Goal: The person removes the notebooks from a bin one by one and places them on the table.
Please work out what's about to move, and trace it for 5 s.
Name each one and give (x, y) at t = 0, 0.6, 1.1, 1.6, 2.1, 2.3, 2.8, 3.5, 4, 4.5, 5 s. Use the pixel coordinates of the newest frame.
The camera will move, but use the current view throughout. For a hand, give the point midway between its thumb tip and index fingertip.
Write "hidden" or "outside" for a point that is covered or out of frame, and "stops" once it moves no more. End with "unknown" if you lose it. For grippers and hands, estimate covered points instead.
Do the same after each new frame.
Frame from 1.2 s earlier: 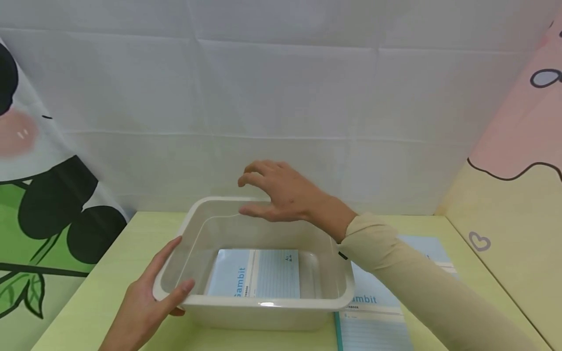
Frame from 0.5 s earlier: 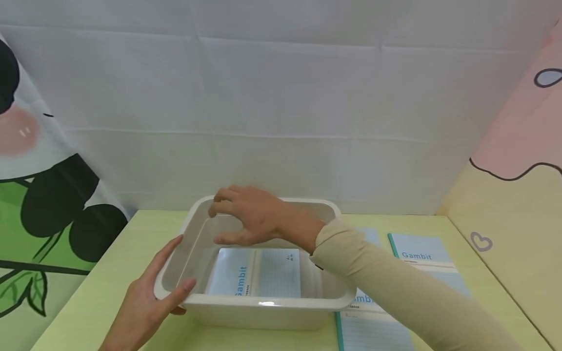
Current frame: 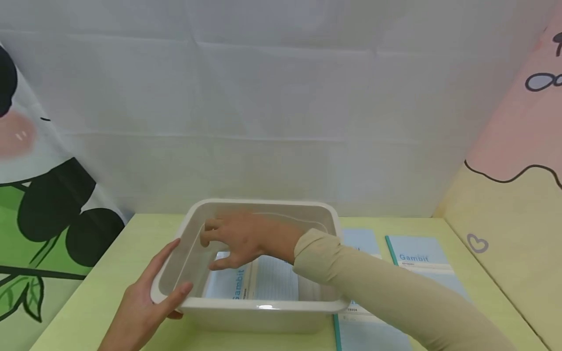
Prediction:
light blue Gambit notebook with teal spine: (253, 278) (253, 278) (253, 278) (263, 276) (259, 271) (260, 267) (256, 252) (281, 211) (305, 205) (335, 209) (372, 234)
right hand: (202, 256) (207, 289) (212, 299) (216, 293) (202, 280) (204, 273) (204, 238) (236, 172) (268, 164) (294, 169) (326, 184)

